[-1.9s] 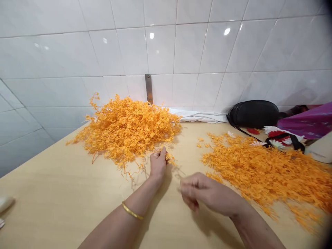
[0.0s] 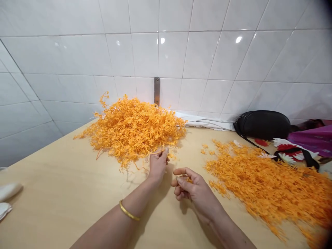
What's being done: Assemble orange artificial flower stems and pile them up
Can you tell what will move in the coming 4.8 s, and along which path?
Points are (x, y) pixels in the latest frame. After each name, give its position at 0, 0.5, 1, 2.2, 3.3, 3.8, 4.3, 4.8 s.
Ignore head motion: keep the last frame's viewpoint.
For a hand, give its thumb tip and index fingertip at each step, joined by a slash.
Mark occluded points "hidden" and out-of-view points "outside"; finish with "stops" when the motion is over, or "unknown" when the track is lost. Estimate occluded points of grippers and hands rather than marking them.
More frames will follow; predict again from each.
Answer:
small orange artificial flower stem: (156, 160) (159, 174) (157, 174) (167, 173) (242, 245) hidden hidden hidden
left hand: (167, 147)/(165, 158) (185, 160)/(182, 167) (184, 161)/(180, 171) (192, 177)/(185, 181) (200, 211)/(200, 210) unknown
right hand: (174, 178)/(174, 178) (186, 164)/(185, 171) (182, 171)/(187, 178) (204, 178)/(212, 183) unknown

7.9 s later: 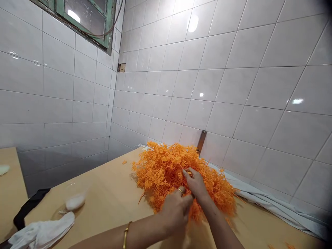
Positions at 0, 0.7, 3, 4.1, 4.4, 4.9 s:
long branching orange artificial flower stem: (183, 171) (218, 151) hidden outside outside outside
left hand: (188, 202)/(196, 199) (167, 173)/(167, 172) (203, 188)/(195, 187) outside/(182, 235) outside outside/(208, 248)
right hand: (182, 170)/(183, 175) (233, 147)/(245, 157) unknown

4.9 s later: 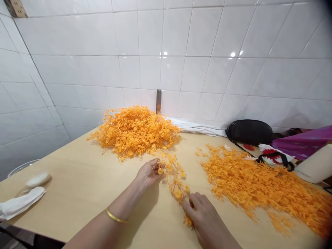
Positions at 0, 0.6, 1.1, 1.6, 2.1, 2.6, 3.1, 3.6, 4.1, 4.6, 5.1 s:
long branching orange artificial flower stem: (177, 188) (168, 181) (172, 189) (173, 190) (172, 191) (172, 193) (172, 194) (173, 195) stops
left hand: (159, 160)/(160, 159) (174, 151)/(173, 152) (179, 159)/(176, 162) (185, 160)/(183, 167) (183, 161)/(184, 165) (185, 164)/(184, 170) (183, 164)/(180, 171) (184, 165)/(179, 171) (185, 164)/(184, 172) stops
right hand: (195, 213)/(181, 206) (163, 181)/(162, 183) (185, 151)/(185, 155) (186, 156)/(189, 152) (190, 152)/(187, 157) (188, 156)/(189, 163) (191, 154)/(193, 155) (183, 159)/(187, 166) (207, 150)/(209, 155) (187, 158)/(185, 158) (182, 160)/(183, 165)

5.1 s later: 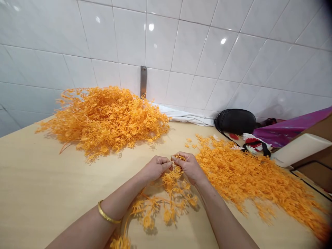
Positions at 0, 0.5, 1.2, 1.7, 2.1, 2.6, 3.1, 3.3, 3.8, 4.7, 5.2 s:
long branching orange artificial flower stem: (159, 201) (161, 196) (159, 196) (157, 196) (160, 194) (160, 199) (159, 195) (161, 193) (156, 196) (157, 187) (158, 196)
left hand: (176, 163)/(172, 171) (175, 155)/(172, 164) (167, 155)/(166, 161) (166, 153)/(166, 159) (163, 153)/(165, 152) (170, 156)/(167, 165) (162, 147)/(163, 155) (164, 151)/(164, 154) (164, 149)/(164, 155) (164, 151)/(162, 153) (162, 150)/(160, 150)
right hand: (171, 157)/(172, 162) (177, 147)/(177, 151) (172, 153)/(173, 153) (201, 142)/(202, 149) (172, 154)/(170, 154) (171, 153)/(174, 160) (207, 145)/(209, 146) (189, 149)/(190, 148) (164, 160)/(164, 162) (226, 149)/(227, 148) (168, 157)/(165, 157)

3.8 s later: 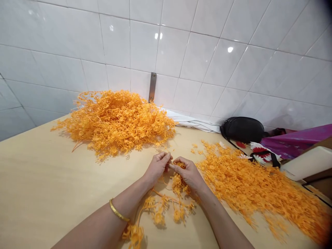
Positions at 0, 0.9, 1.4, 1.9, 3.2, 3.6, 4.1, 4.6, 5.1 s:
long branching orange artificial flower stem: (163, 201) (164, 191) (165, 200) (166, 201) (173, 204) (173, 205) (168, 196) (172, 198) (164, 198)
left hand: (172, 153)/(171, 160) (172, 156)/(169, 157) (170, 155)/(168, 154) (170, 156)/(167, 155) (175, 160)/(171, 163) (174, 160)/(169, 164) (166, 153)/(163, 156) unknown
right hand: (172, 164)/(172, 166) (234, 158)/(235, 157) (177, 161)/(173, 161) (174, 163)/(173, 165) (176, 161)/(171, 161) (176, 162)/(174, 167) (231, 155)/(228, 154) (194, 169)/(193, 167) (182, 167)/(180, 169)

